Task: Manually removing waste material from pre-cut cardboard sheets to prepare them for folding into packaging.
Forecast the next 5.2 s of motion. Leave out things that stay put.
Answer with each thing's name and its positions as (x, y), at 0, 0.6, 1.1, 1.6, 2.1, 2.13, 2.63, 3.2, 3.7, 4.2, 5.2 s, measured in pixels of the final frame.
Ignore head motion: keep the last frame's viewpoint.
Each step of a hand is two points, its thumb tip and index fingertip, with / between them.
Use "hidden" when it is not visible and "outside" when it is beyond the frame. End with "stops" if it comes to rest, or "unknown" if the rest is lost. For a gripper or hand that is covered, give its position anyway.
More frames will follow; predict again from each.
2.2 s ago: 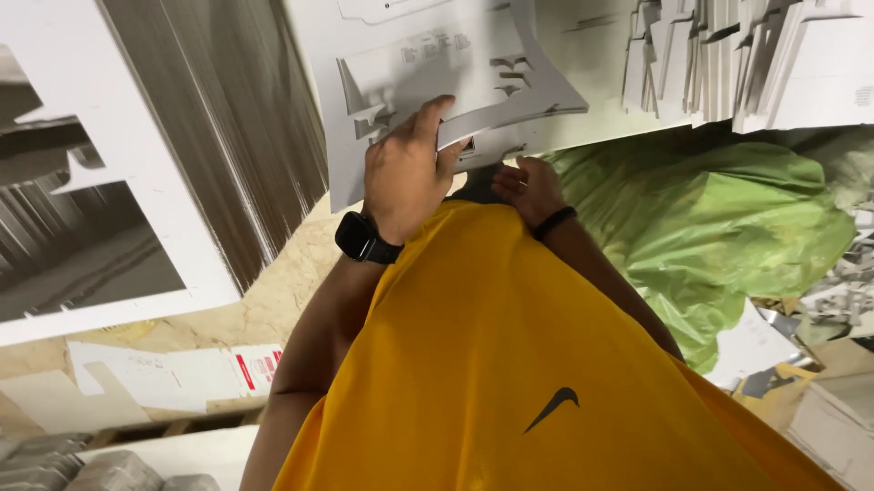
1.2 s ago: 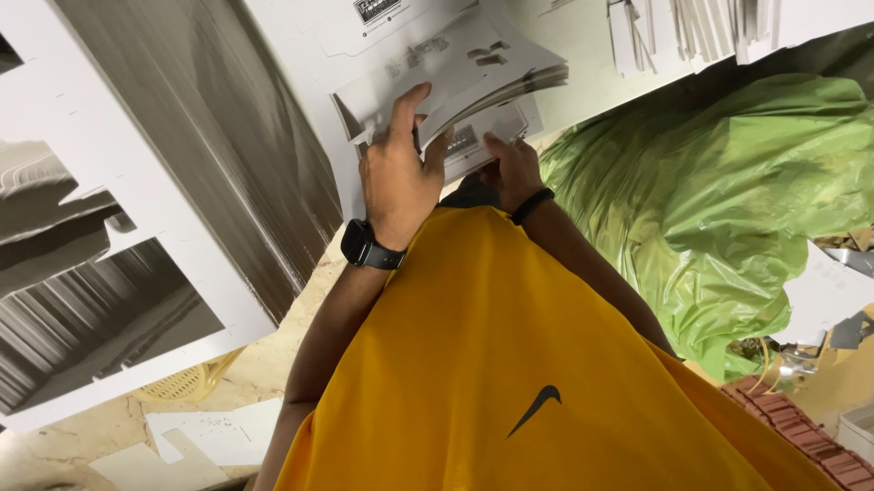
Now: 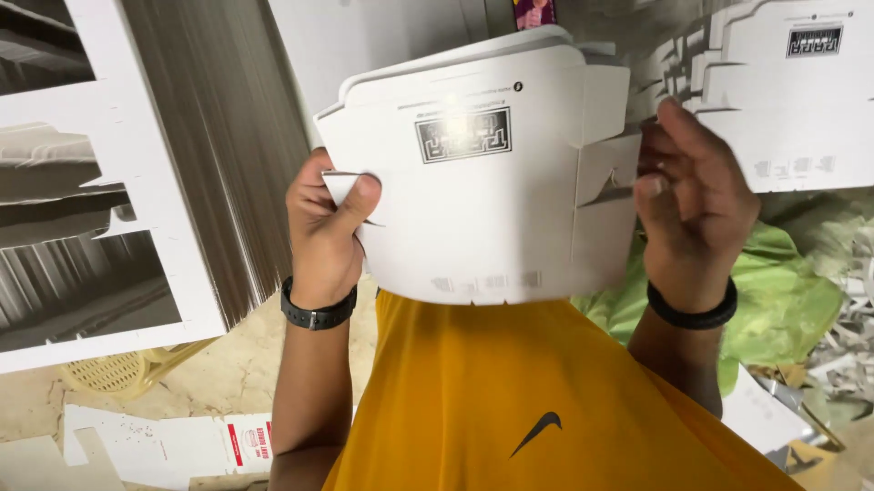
bundle of white printed box blanks: (478, 177) (478, 213) (473, 230) (462, 217) (480, 215) (480, 216) (479, 213) (489, 210) (410, 209) (468, 145) (814, 138)
thin batch of white printed box blanks: hidden hidden hidden hidden hidden hidden hidden (486, 252) (665, 232) (768, 465) hidden
stack of white die-cut cardboard sheets with waste border: (382, 34) (382, 34) (382, 34) (382, 34) (382, 34) (382, 34) (382, 34) (382, 34) (382, 34) (382, 34) (399, 122)
left hand: (372, 183)/(364, 172) (380, 226)/(373, 212) (377, 236)/(365, 197) (385, 228)/(375, 198) (387, 221)/(380, 187) (387, 220)/(381, 186) (386, 215)/(380, 177) (379, 210)/(379, 172) (409, 182)/(404, 159) (431, 136)/(418, 123) (436, 257)/(436, 232)
right hand: (645, 174)/(673, 112) (592, 227)/(622, 183) (563, 282)/(555, 272) (576, 274)/(596, 226) (536, 321)/(535, 272) (535, 318)/(528, 276) (543, 322)/(523, 298) (573, 299)/(598, 261) (822, 382)/(796, 382) (702, 463)/(717, 463) (860, 164)/(866, 157)

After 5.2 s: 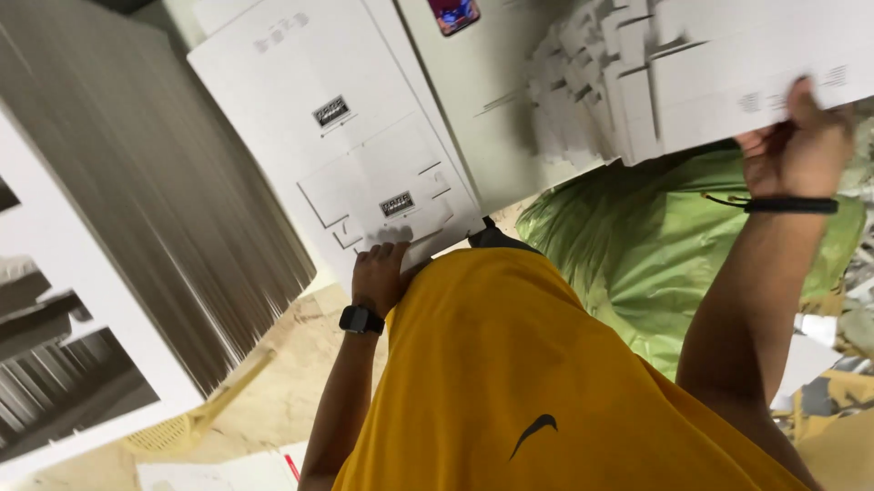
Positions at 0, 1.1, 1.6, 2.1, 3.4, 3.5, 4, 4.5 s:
bundle of white printed box blanks: (758, 61) (712, 46) stops
stack of white die-cut cardboard sheets with waste border: (348, 143) (343, 289) (504, 130) (380, 149) (365, 160) (366, 158) (365, 160) (387, 197)
left hand: (414, 268)/(407, 243) (295, 227)/(300, 168) unknown
right hand: (808, 80)/(813, 70) (519, 211)/(521, 192) (526, 165)/(525, 127) (469, 167)/(476, 171) (356, 274)/(383, 273) (358, 272)/(381, 272) (363, 265)/(379, 263) (406, 261)/(429, 259)

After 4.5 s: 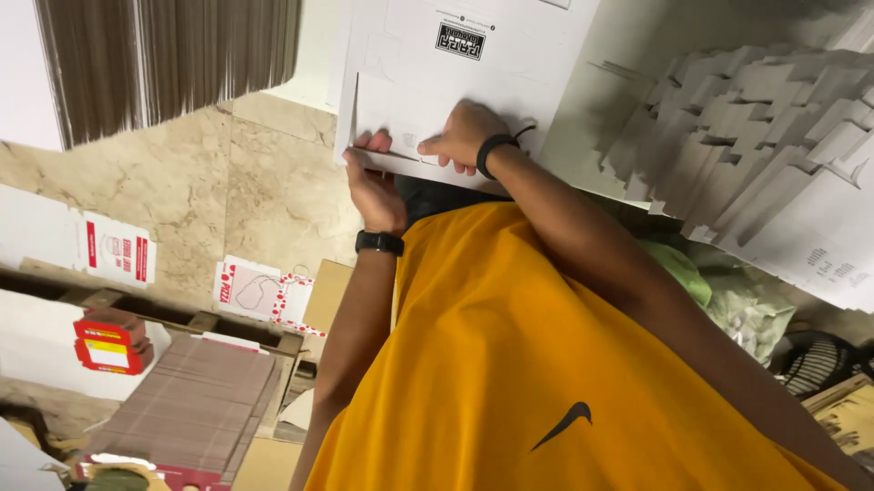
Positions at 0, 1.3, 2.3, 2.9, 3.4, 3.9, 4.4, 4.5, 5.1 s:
stack of white die-cut cardboard sheets with waste border: (462, 61) (438, 69) (444, 52) (457, 19) (456, 7) (449, 3) outside outside (450, 9)
left hand: (342, 149)/(367, 134) (425, 150)/(409, 153) (433, 164)/(417, 163) (468, 156)/(510, 48) (494, 99)/outside (503, 98)/outside (495, 91)/outside stops
right hand: (422, 148)/(445, 165) (438, 138)/(441, 110) (524, 142)/(537, 147) (472, 137)/(495, 155) (516, 98)/(524, 110) (508, 101)/(519, 112) (495, 94)/(503, 110) (494, 95)/(499, 118) (487, 100)/(493, 135)

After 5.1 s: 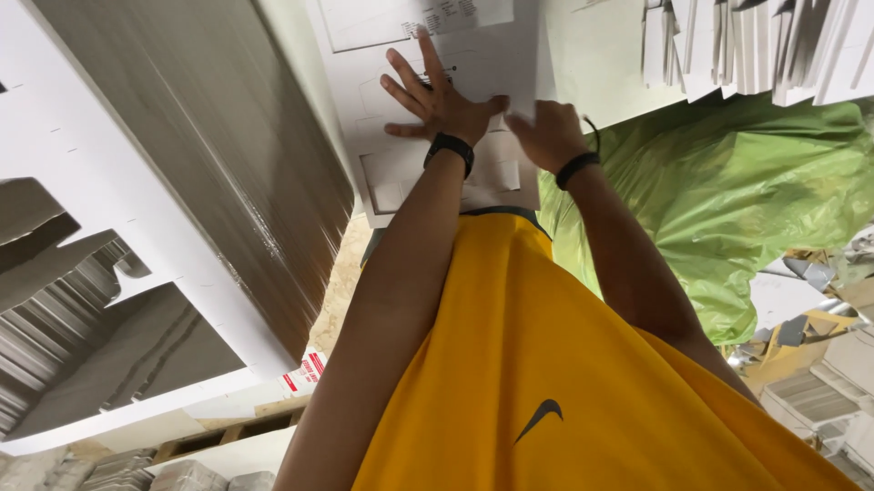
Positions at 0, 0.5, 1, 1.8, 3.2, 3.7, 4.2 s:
stack of white die-cut cardboard sheets with waste border: (434, 75) (427, 77) (432, 72) (429, 64) (426, 55) stops
left hand: (509, 107)/(417, 38) (493, 102)/(412, 35) (503, 109)/(417, 35) (492, 84)/(411, 33) (483, 89)/(401, 33) (452, 87)/(366, 56) (355, 115)/(338, 119)
right hand: (506, 117)/(529, 140) (489, 121)/(506, 138) (522, 97)/(515, 122) (506, 94)/(516, 98) (516, 64)/(506, 84) (502, 81)/(497, 103) (514, 51)/(520, 58)

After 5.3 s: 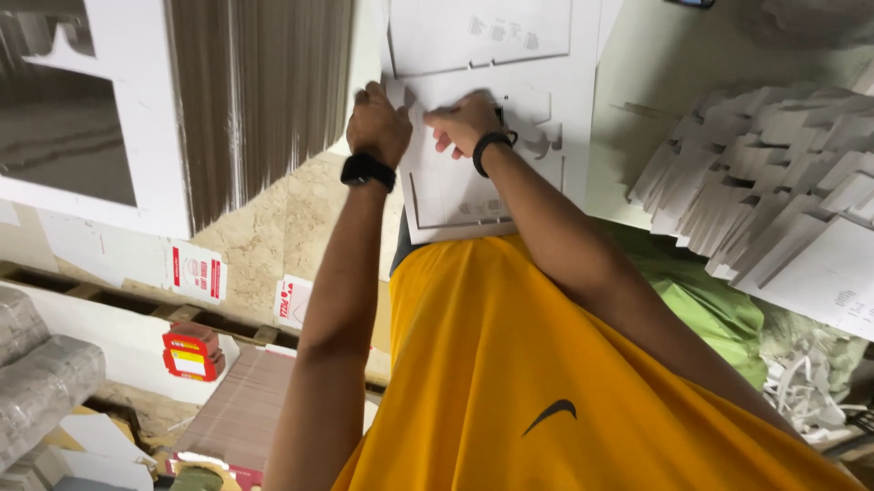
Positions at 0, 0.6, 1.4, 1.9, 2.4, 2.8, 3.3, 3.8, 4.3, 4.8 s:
left hand: (409, 97)/(380, 89) (463, 85)/(455, 82) (421, 141)/(387, 112) (428, 125)/(392, 112) (417, 126)/(397, 110) (408, 132)/(404, 115) (411, 135)/(404, 133) (410, 137)/(397, 132) (405, 147)/(395, 135) (408, 146)/(392, 136)
right hand: (423, 116)/(434, 135) (446, 99)/(452, 139) (433, 122)/(447, 152) (427, 135)/(449, 164) (431, 129)/(447, 158) (424, 134)/(446, 158) (425, 135)/(447, 158) (429, 129)/(448, 158) (408, 159)/(438, 174) (415, 158)/(436, 176)

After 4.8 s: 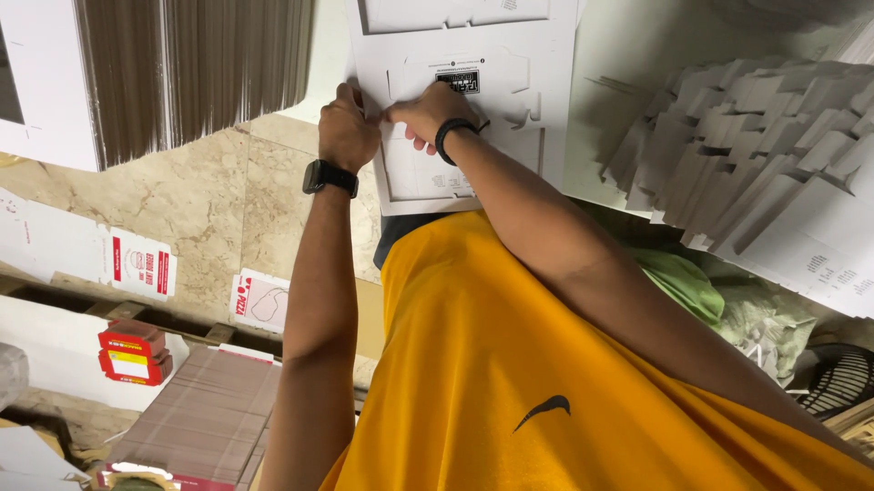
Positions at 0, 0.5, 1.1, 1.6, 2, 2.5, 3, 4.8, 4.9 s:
stack of white die-cut cardboard sheets with waste border: (464, 61) (461, 57) (467, 61) (478, 67) (471, 51) (475, 50) (473, 35) outside outside
left hand: (376, 115)/(359, 104) (372, 117)/(361, 105) (371, 109)/(369, 110) (404, 126)/(386, 121) (399, 119)/(376, 120) (404, 116)/(385, 113) (396, 98)/(380, 110) unknown
right hand: (382, 117)/(405, 139) (381, 117)/(409, 141) (387, 114)/(407, 136) (405, 110)/(409, 133) (421, 170)/(442, 172) (423, 157)/(434, 166) (505, 71)/(520, 41) outside outside

